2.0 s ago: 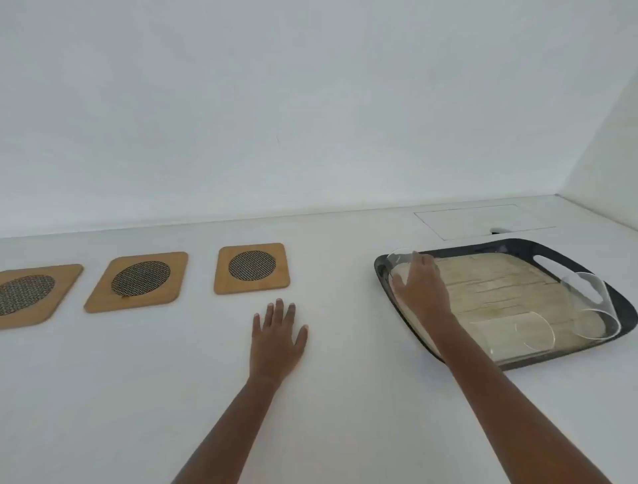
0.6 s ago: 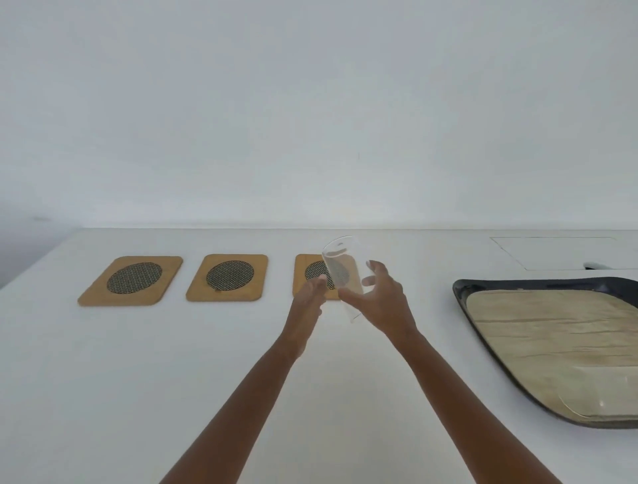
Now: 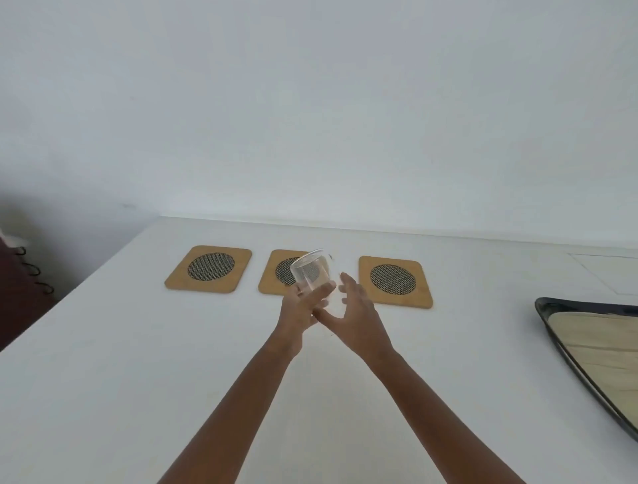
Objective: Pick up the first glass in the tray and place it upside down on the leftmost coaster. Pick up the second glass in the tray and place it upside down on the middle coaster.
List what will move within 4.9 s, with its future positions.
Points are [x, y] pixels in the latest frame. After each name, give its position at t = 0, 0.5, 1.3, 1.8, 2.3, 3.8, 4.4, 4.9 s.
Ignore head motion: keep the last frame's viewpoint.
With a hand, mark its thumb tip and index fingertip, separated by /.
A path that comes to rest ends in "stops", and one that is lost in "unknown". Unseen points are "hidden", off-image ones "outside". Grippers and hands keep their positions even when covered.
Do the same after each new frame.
clear drinking glass: [317, 280] [233, 265] [201, 236] [206, 242] stops
left hand: [336, 286]/[327, 280] [249, 265]/[226, 262] [213, 235]/[187, 224] [219, 244]/[193, 229] [222, 249]/[198, 233] [347, 350]/[336, 323] [540, 364]/[520, 327] outside
right hand: [313, 305]/[341, 269] [260, 323]/[281, 296] [236, 318]/[248, 295] [236, 316]/[248, 293] [236, 316]/[248, 294] [364, 353]/[377, 325] [560, 363]/[573, 336] outside

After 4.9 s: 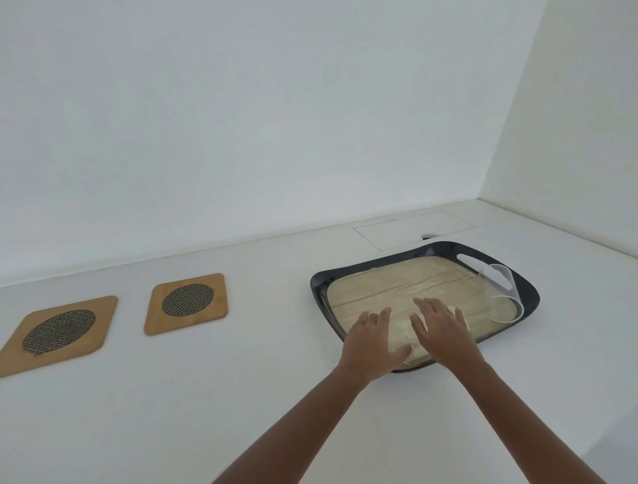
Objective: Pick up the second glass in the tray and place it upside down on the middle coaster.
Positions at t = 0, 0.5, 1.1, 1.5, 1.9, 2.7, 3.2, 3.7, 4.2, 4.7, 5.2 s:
clear drinking glass: [424, 332] [422, 329] [382, 299] [349, 274] [286, 274] [145, 304] [69, 313] [49, 304] [48, 304] [55, 303] [57, 303]
left hand: [409, 345]/[387, 307] [433, 349]/[402, 311] [372, 279]/[373, 290] [335, 256]/[347, 271] [303, 279]/[285, 252] [53, 357]/[45, 348] outside [17, 389]/outside stops
right hand: [413, 315]/[415, 299] [421, 315]/[415, 302] [394, 325]/[388, 282] [342, 303]/[362, 260] [271, 304]/[291, 265] [122, 324]/[155, 294] [40, 334]/[83, 298] [19, 319]/[64, 283] [14, 316]/[61, 285] [17, 316]/[65, 285] [11, 320]/[70, 281]

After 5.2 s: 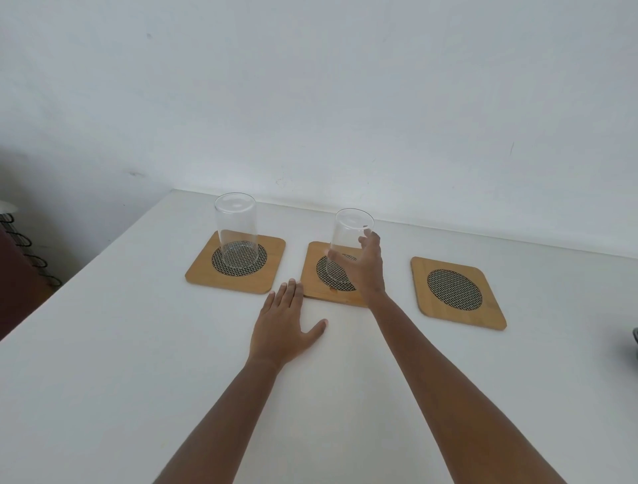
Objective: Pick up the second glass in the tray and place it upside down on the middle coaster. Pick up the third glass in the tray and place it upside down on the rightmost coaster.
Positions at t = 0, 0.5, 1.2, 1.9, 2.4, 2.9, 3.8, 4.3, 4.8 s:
clear drinking glass: outside outside outside outside outside outside outside outside [567, 309]
left hand: [324, 314]/[298, 275] [324, 319]/[310, 281] [504, 382]/[489, 338] outside outside outside outside outside [635, 318]/[595, 309]
right hand: [326, 251]/[365, 229] [407, 308]/[424, 287] [532, 375]/[538, 346] outside outside outside outside outside [594, 331]/[590, 305]

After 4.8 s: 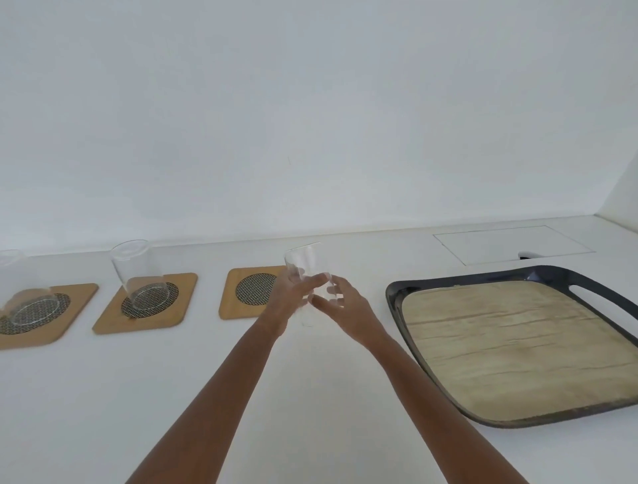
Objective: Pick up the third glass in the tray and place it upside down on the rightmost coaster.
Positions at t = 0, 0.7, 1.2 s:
clear drinking glass: [307, 282] [252, 259] [259, 265]
left hand: [331, 277]/[314, 277] [267, 256]/[239, 246] [273, 263]/[247, 251]
right hand: [310, 295]/[327, 275] [299, 318]/[318, 296] [297, 317]/[317, 296]

